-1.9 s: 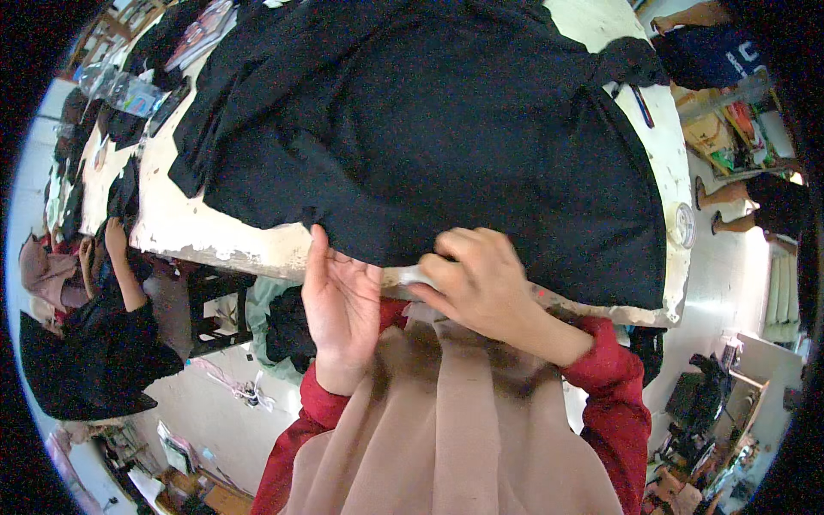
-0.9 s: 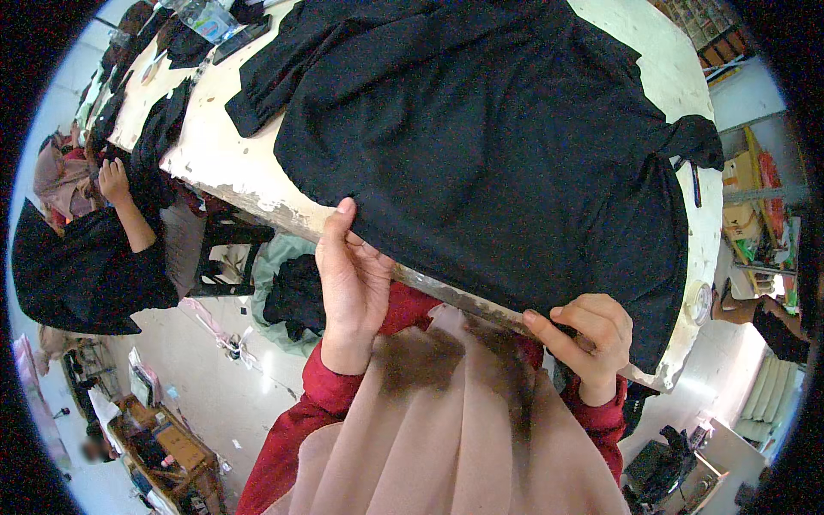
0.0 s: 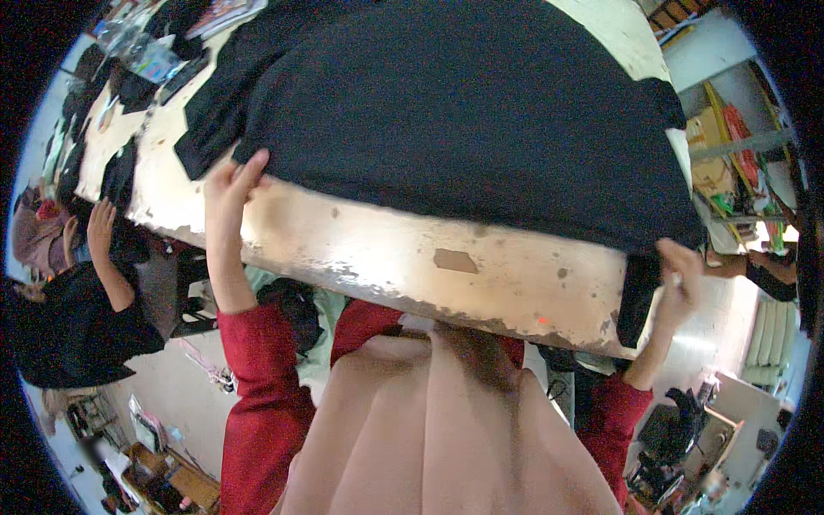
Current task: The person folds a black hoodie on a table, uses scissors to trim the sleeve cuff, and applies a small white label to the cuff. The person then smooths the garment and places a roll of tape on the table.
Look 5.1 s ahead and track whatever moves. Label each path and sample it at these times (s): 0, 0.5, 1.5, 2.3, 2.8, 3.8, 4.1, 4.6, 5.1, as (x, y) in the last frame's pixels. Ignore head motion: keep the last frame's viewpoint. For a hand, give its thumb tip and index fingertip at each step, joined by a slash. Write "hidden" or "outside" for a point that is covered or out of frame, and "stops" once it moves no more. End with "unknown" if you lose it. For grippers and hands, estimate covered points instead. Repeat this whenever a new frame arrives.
black hoodie: (451, 122) (473, 170) (467, 190) (454, 178) (430, 144) (471, 178) (470, 156) (454, 161) (463, 179)
left hand: (262, 156)/(257, 172) (351, 201)/(345, 199) (438, 290)/(444, 212) (384, 228)/(365, 181) (329, 191)/(292, 155) (400, 213)/(401, 172) (302, 145)/(295, 116) (261, 162)/(257, 166) (308, 189)/(282, 173)
right hand: (664, 261)/(662, 245) (572, 259)/(569, 236) (519, 334)/(506, 315) (574, 330)/(573, 318) (448, 303)/(441, 250) (463, 286)/(475, 230) (510, 303)/(518, 250) (522, 271)/(521, 247) (466, 292)/(490, 229)

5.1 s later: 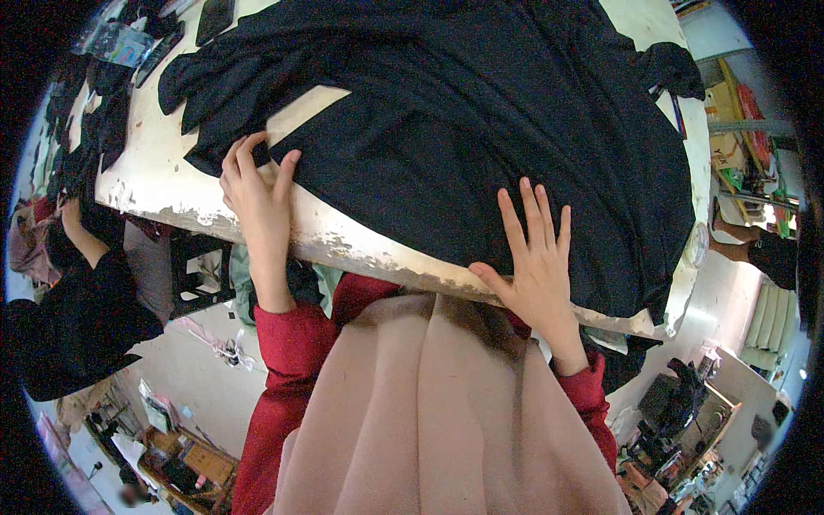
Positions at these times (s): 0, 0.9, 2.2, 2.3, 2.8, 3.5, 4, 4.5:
black hoodie: (470, 135) (477, 121) (479, 175) (485, 192) (492, 203) (433, 194) (483, 81) (475, 100)
left hand: (295, 152)/(265, 137) outside (212, 146)/(213, 148) (244, 190)/(244, 189) (333, 151)/(340, 114) (325, 167)/(318, 154) outside unknown
right hand: (474, 261)/(501, 191) (637, 51)/(629, 40) (668, 237)/(668, 241) (642, 285)/(644, 283) (602, 202)/(611, 166) (606, 202)/(610, 197) unknown

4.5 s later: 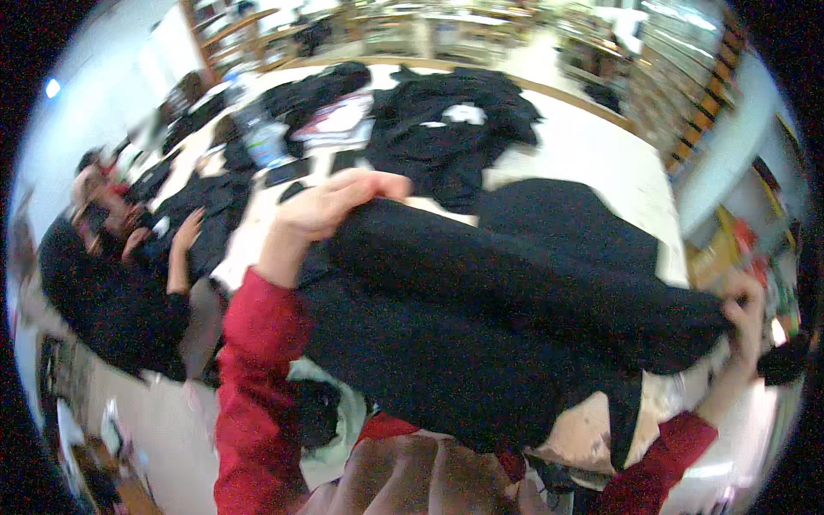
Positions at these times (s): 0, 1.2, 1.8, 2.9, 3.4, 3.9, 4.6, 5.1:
black hoodie: (496, 309) (509, 350) (495, 355) (511, 363) (488, 359) (481, 323) (512, 270) (475, 315)
left hand: (360, 186)/(398, 202) (514, 300)/(513, 285) (426, 345)/(432, 284) (469, 341)/(469, 333) (450, 315)/(453, 308) (464, 162)/(478, 143) (283, 161)/(288, 142) (238, 246)/(237, 231)
right hand: (721, 305)/(725, 294) (501, 371)/(509, 357) (581, 327)/(582, 316) (584, 304)/(581, 294) (578, 305)/(566, 289) (603, 271)/(615, 251) (658, 244)/(661, 229) (651, 348)/(643, 342)

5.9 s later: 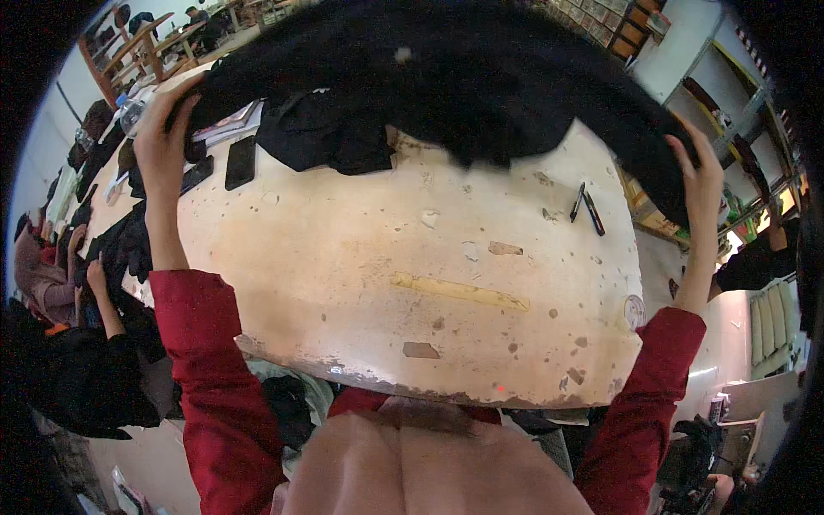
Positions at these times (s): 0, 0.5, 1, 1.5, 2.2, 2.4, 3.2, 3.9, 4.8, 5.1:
black hoodie: (438, 84) (381, 228) (389, 252) (377, 255) (361, 252) (349, 254) (371, 240) (352, 222) (387, 239) (390, 236)
left hand: (208, 104)/(212, 79) (230, 271)/(232, 265) (275, 280)/(282, 261) (298, 320)/(302, 309) (321, 298)/(320, 264) (307, 295)/(308, 269) (383, 236)/(370, 235) (522, 322)/(548, 337) (519, 329)/(556, 348) (518, 328)/(555, 346)
right hand: (666, 148)/(671, 132) (589, 343)/(587, 330) (607, 328)/(611, 321) (621, 309)/(618, 293) (565, 331)/(586, 307) (573, 339)/(589, 320) (588, 335)/(586, 323) (587, 350)/(582, 327) (569, 408)/(564, 395) (573, 360)/(577, 356)

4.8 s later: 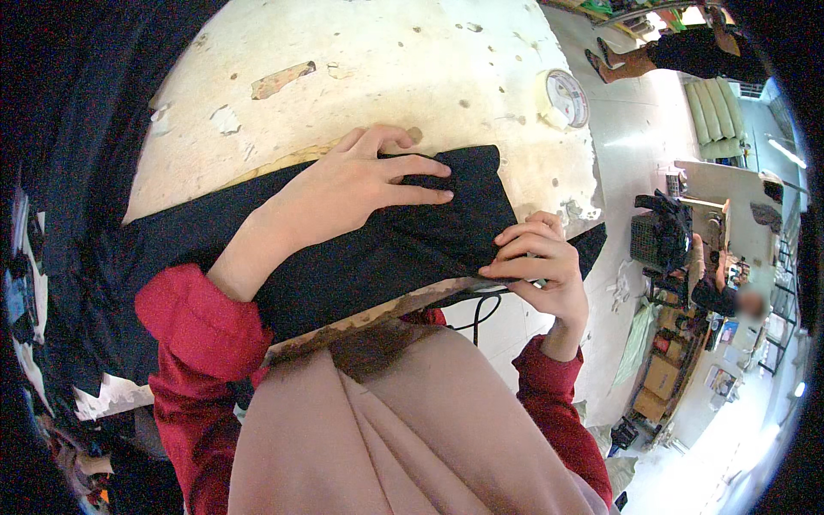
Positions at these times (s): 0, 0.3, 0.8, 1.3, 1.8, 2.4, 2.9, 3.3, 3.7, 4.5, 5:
black hoodie: (109, 238) (111, 228) (113, 226) (74, 266) (42, 292) (40, 283) hidden hidden hidden hidden (29, 308)
left hand: (371, 190)/(445, 195) (370, 190)/(442, 191) (373, 192)/(435, 193) (388, 197)/(366, 194) (281, 203)/(276, 198) (235, 185)/(195, 115) unknown
right hand: (504, 277)/(487, 266) (483, 200)/(488, 190) (474, 175)/(499, 170) (518, 177)/(553, 169) (493, 124)/(530, 110) (404, 10)/outside unknown

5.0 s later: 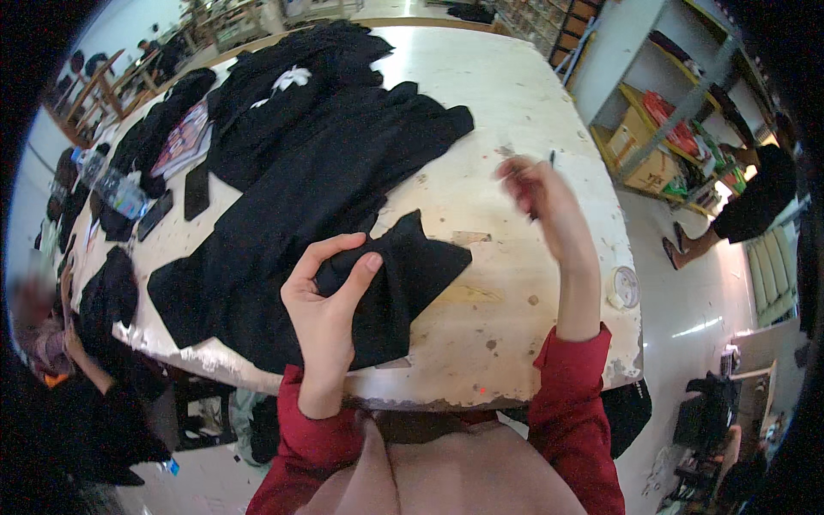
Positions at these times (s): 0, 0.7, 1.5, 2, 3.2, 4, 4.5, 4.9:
black hoodie: (283, 232) (283, 250) (275, 265) stops
small red and blue scissors (thread snips): (529, 203) (426, 324) (429, 322) (425, 327) (398, 329) (387, 327) (436, 285) (401, 331)
left hand: (380, 258)/(364, 239) (350, 313)/(344, 300) (359, 336)/(345, 320) (368, 346)/(354, 326) (365, 347)/(345, 326) (361, 345)/(345, 326) (366, 351)/(351, 339) (346, 343)/(340, 326)
right hand: (527, 167)/(502, 183) (383, 305)/(385, 294) (380, 315)/(373, 313) (375, 319)/(365, 317) (413, 338)/(385, 290) (400, 339)/(372, 294) (440, 252)/(454, 189) (411, 342)/(381, 291)

